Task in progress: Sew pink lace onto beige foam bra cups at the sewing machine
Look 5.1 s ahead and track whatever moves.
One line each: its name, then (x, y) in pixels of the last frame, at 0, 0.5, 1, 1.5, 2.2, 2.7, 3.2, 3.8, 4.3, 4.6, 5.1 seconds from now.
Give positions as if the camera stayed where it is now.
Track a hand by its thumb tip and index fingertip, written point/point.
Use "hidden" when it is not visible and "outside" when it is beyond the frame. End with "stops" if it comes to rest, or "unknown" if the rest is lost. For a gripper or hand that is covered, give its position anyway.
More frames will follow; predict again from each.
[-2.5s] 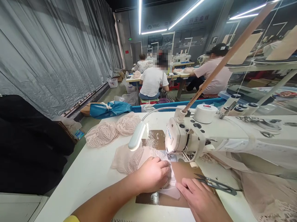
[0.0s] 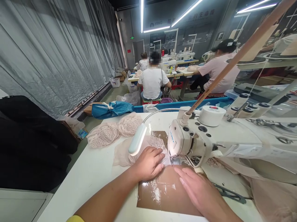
beige foam bra cup with pink lace: (152, 148) (159, 175) (160, 194) (157, 206) (161, 212) (161, 217) (165, 211) (168, 218) outside (168, 220) (169, 221)
black thread snips: (227, 194) (209, 186) (195, 183) (178, 179) (174, 181) (171, 184) (176, 185) (178, 188) (176, 185) (178, 179) (173, 187)
left hand: (163, 165)/(166, 156) (159, 184)/(162, 189) (158, 174)/(156, 154) (163, 179)/(161, 176) (168, 187)/(165, 189) (170, 193)/(160, 193) (150, 186)/(158, 174) (156, 199)/(158, 184) (173, 196)/(159, 198) (171, 192)/(161, 196) (171, 191)/(166, 198)
right hand: (187, 177)/(176, 168) (234, 196)/(208, 184) unknown

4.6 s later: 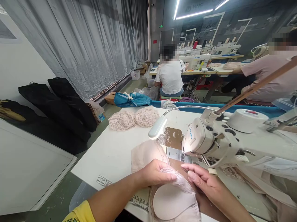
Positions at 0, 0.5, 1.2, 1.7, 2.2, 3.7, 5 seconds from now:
beige foam bra cup with pink lace: (174, 197) (174, 200) (175, 195) (171, 198) (197, 210) stops
beige foam bra cup with pink lace: (148, 154) (148, 154) (148, 154) (153, 167) (152, 188) (160, 190) (164, 186)
black thread snips: (189, 173) (183, 176) (189, 175) (175, 194) (182, 172) (185, 176) (185, 170)
left hand: (180, 180)/(168, 181) (180, 180)/(172, 185) (167, 165)/(169, 162) (162, 152)/(163, 153) (169, 168)/(164, 169) (178, 177)/(176, 177) (175, 176)/(170, 173)
right hand: (189, 171)/(182, 167) (180, 175)/(175, 178) (182, 174)/(180, 173) (182, 192)/(176, 196) (173, 172)/(172, 166) (180, 175)/(175, 172) (177, 165)/(180, 176)

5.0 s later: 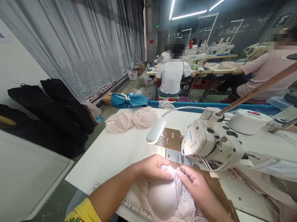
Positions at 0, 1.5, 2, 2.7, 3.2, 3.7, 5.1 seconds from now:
beige foam bra cup with pink lace: (200, 217) hidden hidden (137, 117) (144, 117) stops
beige foam bra cup with pink lace: (165, 197) (158, 189) (134, 156) (108, 121) (116, 121) (119, 124) (119, 124)
black thread snips: (186, 173) hidden hidden (133, 118) (161, 171) outside outside
beige foam bra cup with pink lace: hidden hidden hidden hidden hidden outside (146, 173)

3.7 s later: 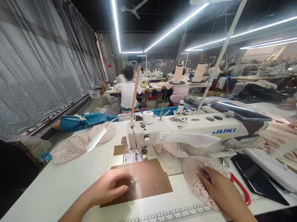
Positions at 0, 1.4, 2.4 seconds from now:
black thread snips: (205, 175) (121, 210) (163, 182)
beige foam bra cup with pink lace: (197, 176) (94, 183) (110, 180)
left hand: (126, 188)/(132, 181) (107, 219)/(117, 189) (111, 213)/(112, 215)
right hand: (201, 172)/(204, 176) (129, 204)/(126, 197) (138, 209)/(132, 191)

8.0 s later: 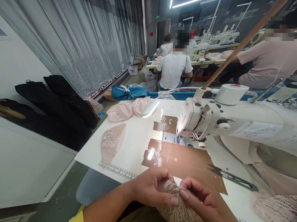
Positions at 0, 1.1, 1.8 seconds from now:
beige foam bra cup with pink lace: (176, 204) (164, 143) (164, 147)
left hand: (178, 208)/(174, 191) (178, 161)/(179, 160) (174, 147)/(180, 145)
right hand: (179, 187)/(183, 199) (190, 156)/(180, 155) (192, 154)/(178, 147)

